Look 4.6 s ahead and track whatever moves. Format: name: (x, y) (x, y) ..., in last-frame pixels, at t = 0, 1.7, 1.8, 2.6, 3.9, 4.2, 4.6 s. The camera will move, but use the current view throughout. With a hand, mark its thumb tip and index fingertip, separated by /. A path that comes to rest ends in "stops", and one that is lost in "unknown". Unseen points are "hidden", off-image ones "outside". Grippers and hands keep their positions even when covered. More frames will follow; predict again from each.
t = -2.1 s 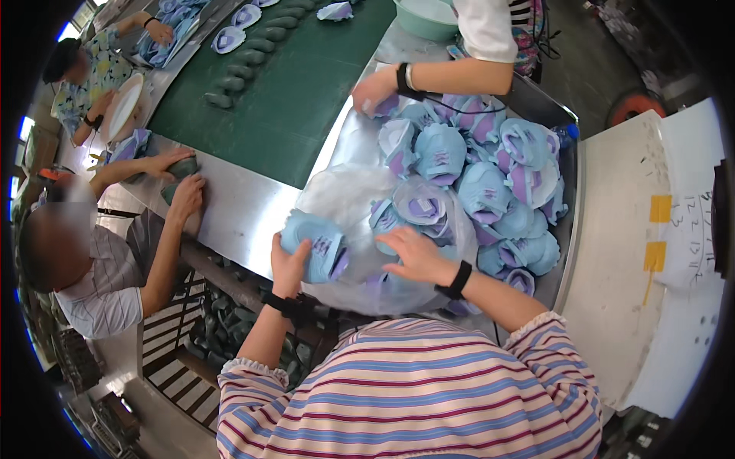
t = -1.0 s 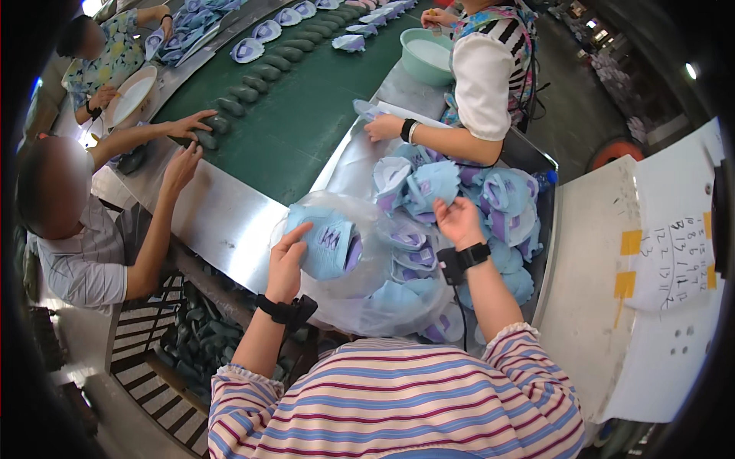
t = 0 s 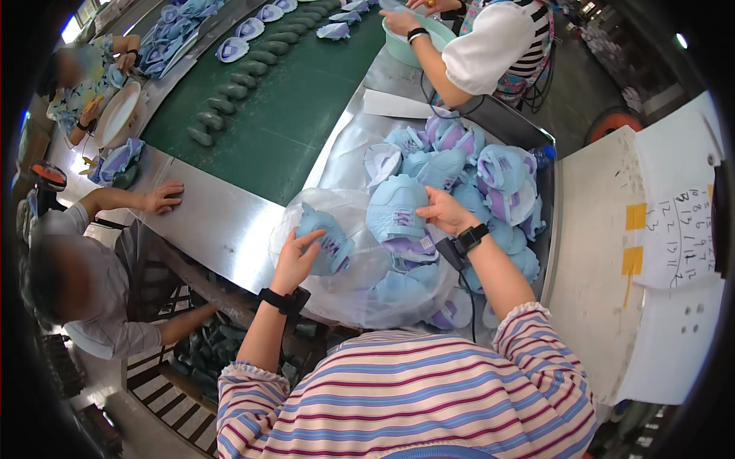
light blue shoe upper: (325, 241) (311, 259) (313, 258) (327, 241) (329, 272) (354, 299) (295, 231)
light blue shoe upper: (397, 210) (316, 125) stops
light blue and purple shoe upper: hidden hidden hidden (391, 236) (370, 171) stops
left hand: (318, 244)/(323, 234) (292, 256)/(300, 249) (294, 255)/(302, 247) (313, 241)/(323, 231) (321, 280)/(332, 271) (333, 306)/(348, 300) (280, 228)/(275, 210)
right hand: (416, 211)/(408, 193) (374, 262)/(375, 254) (376, 261)/(376, 252) (420, 219)/(404, 199) (398, 185)/(388, 175) (420, 314)/(407, 282) (396, 309)/(390, 288)

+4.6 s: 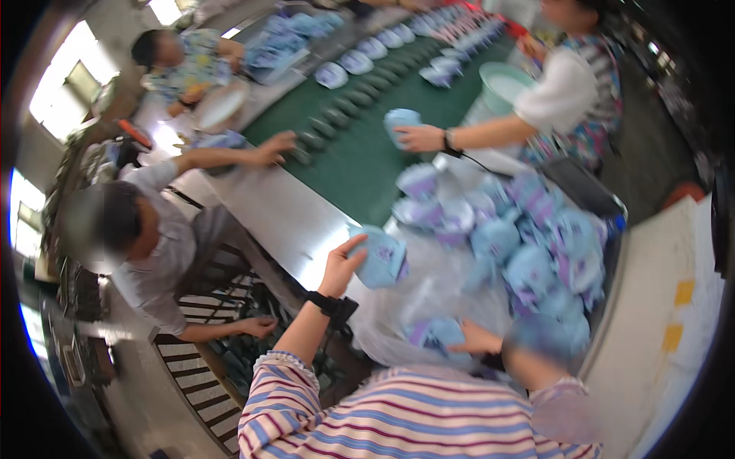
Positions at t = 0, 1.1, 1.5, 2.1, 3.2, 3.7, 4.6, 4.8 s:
light blue shoe upper: (379, 257) (326, 121) stops
light blue shoe upper: hidden (469, 270) (488, 234) (460, 194) (460, 194) (460, 194) hidden hidden
bunch of light blue shoe uppers: (436, 336) (449, 339) (450, 350) (508, 300) (504, 289) (514, 280) (520, 270) (525, 212)
light blue shoe upper: hidden (421, 334) (421, 334) (432, 326) (465, 278) (443, 254) (465, 204) (449, 206)
left hand: (364, 251)/(363, 234) (442, 291)/(457, 253) (479, 258)/(465, 217) (422, 345)/(432, 325) (442, 286)/(444, 270) (429, 253)/(426, 245) (441, 210)/(453, 198) (420, 214)/(428, 199)
right hand: (448, 350)/(448, 330) (454, 359)/(445, 338) (452, 369)/(456, 353) (520, 305)/(511, 295) (499, 297)/(491, 281) (523, 278)/(524, 257) (520, 259)/(515, 246) (516, 208)/(514, 195)

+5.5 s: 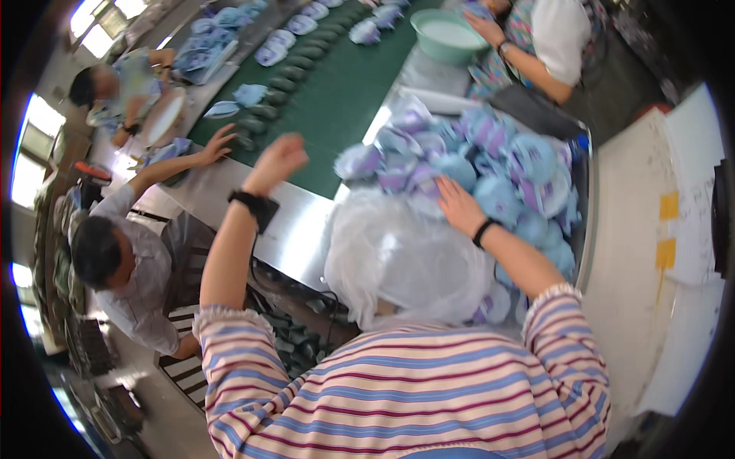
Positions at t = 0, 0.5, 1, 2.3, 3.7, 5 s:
translucent white plastic bag: (408, 258) (410, 271) (491, 318) outside (600, 439) (606, 403)
left hand: (302, 163)/(296, 139) (300, 231)/(307, 225) (407, 318)/(412, 283) outside (594, 436)/(597, 441) outside/(582, 458)
right hand: (446, 203)/(446, 193) (485, 300)/(483, 294) (405, 337)/(407, 327) outside (594, 409)/(602, 403) (611, 379)/(617, 373)

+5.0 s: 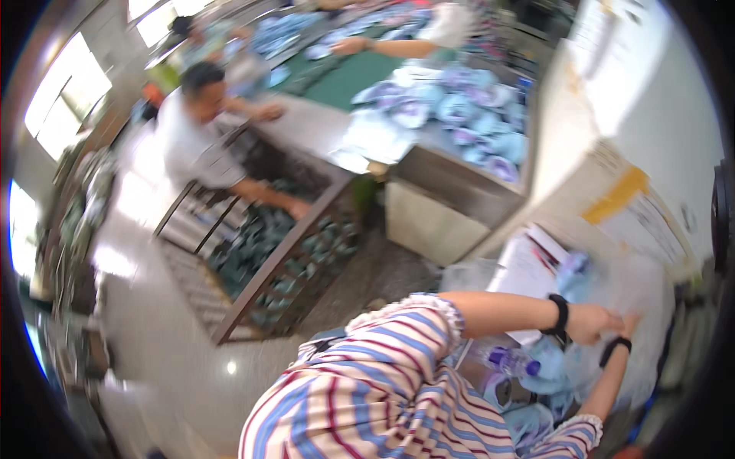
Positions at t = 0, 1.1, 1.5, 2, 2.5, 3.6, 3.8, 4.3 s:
translucent white plastic bag: (626, 321) (625, 346) stops
knotted clear bag of shoe uppers: outside outside outside outside outside outside (339, 441) (346, 405)
left hand: (592, 341)/(621, 329) (351, 405)/(356, 405) (301, 372)/(308, 371) (314, 391)/(319, 390) (316, 401)/(317, 402) (323, 445)/(330, 448) (318, 411)/(324, 411) (310, 364)/(317, 358)
right hand: (625, 316)/(630, 310) outside (291, 457)/(296, 454) (298, 442)/(305, 442) (276, 414)/(280, 413) outside (324, 452)/(329, 457) (326, 434)/(330, 434)

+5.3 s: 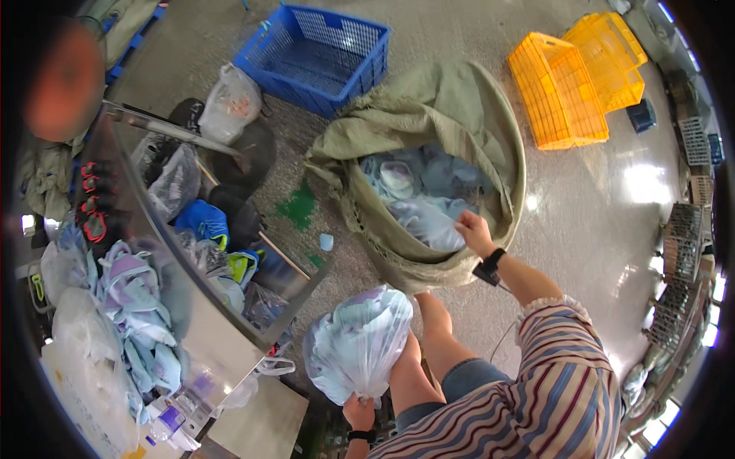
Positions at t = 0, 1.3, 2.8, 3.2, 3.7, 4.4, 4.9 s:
knotted clear bag of shoe uppers: (357, 342) outside outside outside outside outside outside
clear bag of shoe uppers: (431, 221) hidden outside outside outside outside outside
left hand: (372, 398)/(364, 397) outside outside outside outside outside outside

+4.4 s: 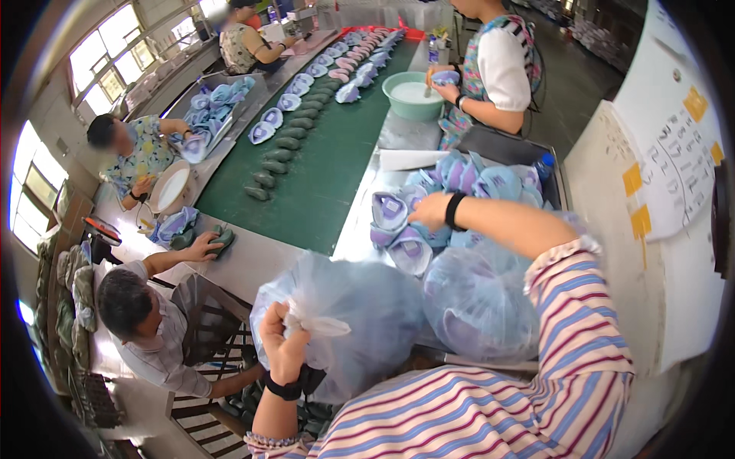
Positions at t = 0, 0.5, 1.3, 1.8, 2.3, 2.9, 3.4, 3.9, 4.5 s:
knotted clear bag of shoe uppers: (339, 325) (327, 291) (340, 291) (331, 289) (335, 285) (344, 272) (333, 277) (321, 284) (341, 281)
left hand: (306, 331)/(295, 328) (332, 285)/(322, 281) (316, 271)/(308, 242) (322, 260)/(319, 256) (358, 252)/(357, 243) (322, 223)/(317, 222) (319, 233)/(322, 232) (229, 296)/(219, 299) (316, 369)/(311, 367)
right hand: (430, 231)/(410, 223) (430, 224)/(424, 220) (345, 262)/(355, 259) (361, 240)/(372, 245) (394, 181)/(395, 189) (384, 206)/(383, 199) (392, 238)/(361, 228) (393, 237)/(394, 235) (440, 226)/(426, 223)

